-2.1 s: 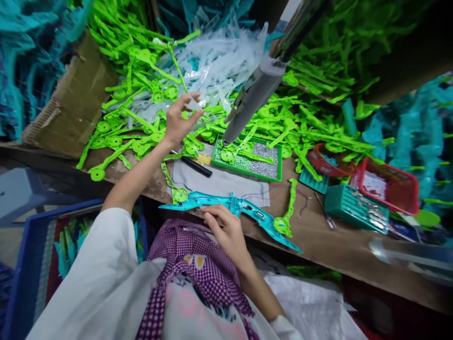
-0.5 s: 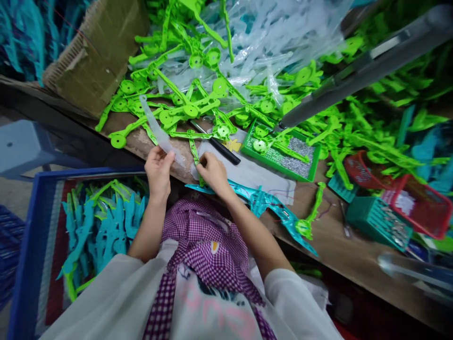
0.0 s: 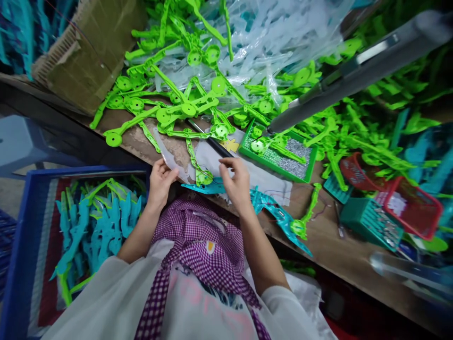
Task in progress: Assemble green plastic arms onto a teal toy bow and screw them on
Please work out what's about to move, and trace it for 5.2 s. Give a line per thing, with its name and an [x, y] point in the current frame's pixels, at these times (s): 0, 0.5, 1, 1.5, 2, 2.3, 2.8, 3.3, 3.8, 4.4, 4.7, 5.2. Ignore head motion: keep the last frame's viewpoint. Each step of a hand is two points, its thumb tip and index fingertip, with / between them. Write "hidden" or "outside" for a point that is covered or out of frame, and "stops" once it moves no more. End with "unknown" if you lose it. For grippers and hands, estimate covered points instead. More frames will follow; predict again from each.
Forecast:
translucent curved plastic piece: [168, 157] [172, 158] [173, 157] [176, 159] [176, 160] [182, 158] [187, 160] [187, 156] [190, 161] stops
left hand: [179, 168]/[169, 160] [182, 168]/[172, 161] [183, 168]/[173, 160] [183, 168]/[173, 160] [184, 168]/[174, 160] [189, 168]/[179, 157] [194, 170]/[182, 150] [194, 167]/[177, 144] [195, 171]/[180, 149] [197, 170]/[183, 146] stops
right hand: [220, 166]/[217, 162] [198, 166]/[195, 161] [198, 166]/[196, 163] stops

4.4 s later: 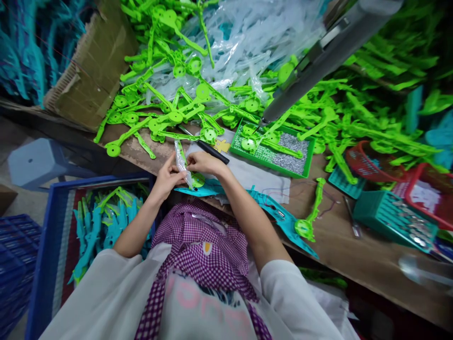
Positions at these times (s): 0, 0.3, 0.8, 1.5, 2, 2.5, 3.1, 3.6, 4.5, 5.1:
left hand: [187, 172]/[175, 151] [187, 172]/[175, 152] [185, 171]/[176, 150] [184, 169]/[176, 148] [187, 170]/[177, 147] [180, 157]/[179, 151] [180, 154]/[182, 152] [179, 150]/[179, 147] [172, 149]/[172, 143] [163, 153]/[163, 150]
right hand: [188, 169]/[188, 168] [188, 169]/[188, 168] [188, 168]/[188, 167] [189, 168]/[188, 167] [189, 168]/[188, 166] [187, 167]/[188, 166] [187, 165]/[187, 165] [201, 167]/[195, 163] [205, 189]/[201, 183] [220, 222]/[212, 217]

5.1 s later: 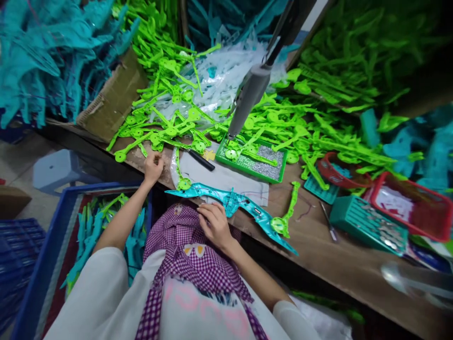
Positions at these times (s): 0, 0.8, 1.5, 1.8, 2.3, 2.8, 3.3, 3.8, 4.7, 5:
green plastic arm with disc: [133, 144] [133, 144] [107, 161] [119, 172] [170, 155] [179, 176] [176, 168] [176, 166] [179, 171] [179, 165]
left hand: [161, 159]/[161, 157] [160, 162]/[165, 160] [115, 162]/[119, 160] [129, 173]/[130, 173] [175, 155]/[168, 163] [168, 147]/[171, 147] [168, 149]/[172, 145] [176, 155]/[178, 148] [180, 156]/[183, 150] [179, 155]/[182, 150]
right hand: [202, 216]/[196, 210] [183, 198]/[175, 193] [182, 218]/[175, 215] [180, 218]/[174, 215] [184, 202]/[184, 184] [187, 206]/[184, 190] [184, 192]/[181, 178] [183, 188]/[180, 177] [184, 190]/[183, 180] [173, 182]/[173, 166]

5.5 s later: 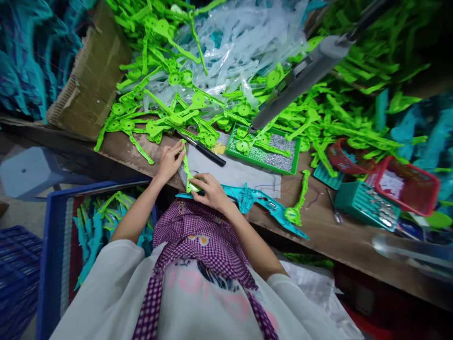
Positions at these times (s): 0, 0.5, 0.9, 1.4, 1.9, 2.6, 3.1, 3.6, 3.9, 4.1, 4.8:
left hand: [185, 152]/[187, 145] [183, 147]/[181, 139] [186, 146]/[183, 140] [187, 146]/[182, 139] [186, 148]/[182, 141] [187, 144]/[183, 139] [188, 151]/[185, 143] [193, 154]/[188, 145] [193, 144]/[190, 143] stops

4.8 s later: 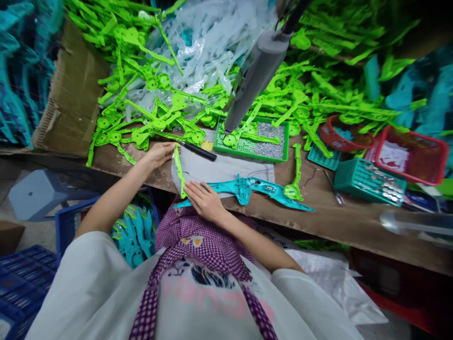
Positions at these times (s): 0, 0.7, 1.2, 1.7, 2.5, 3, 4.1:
gray electric screwdriver: [256, 80] [260, 69] [283, 92] [288, 97] [324, 90] [172, 99] [271, 85]
left hand: [178, 146]/[178, 146] [167, 159]/[168, 156] [178, 163]/[174, 154] [171, 159]/[167, 153] [181, 155]/[175, 146] [181, 156]/[177, 150] [177, 161]/[169, 150]
right hand: [191, 199]/[182, 189] [251, 79]/[276, 50] [261, 92]/[256, 95] [274, 97]/[256, 106] [287, 95]/[258, 101] [161, 102]/[163, 114] [264, 86]/[247, 96]

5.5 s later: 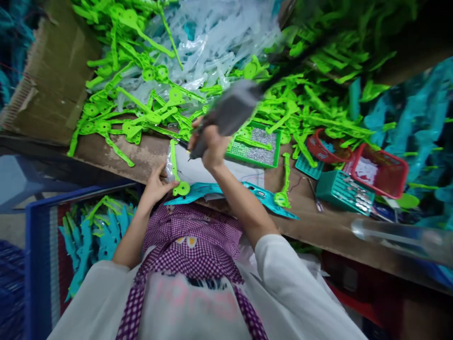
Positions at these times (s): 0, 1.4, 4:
gray electric screwdriver: [225, 116] [254, 123] [173, 173]
right hand: [220, 128]/[204, 135] [242, 127]/[224, 126] [155, 188]/[162, 183]

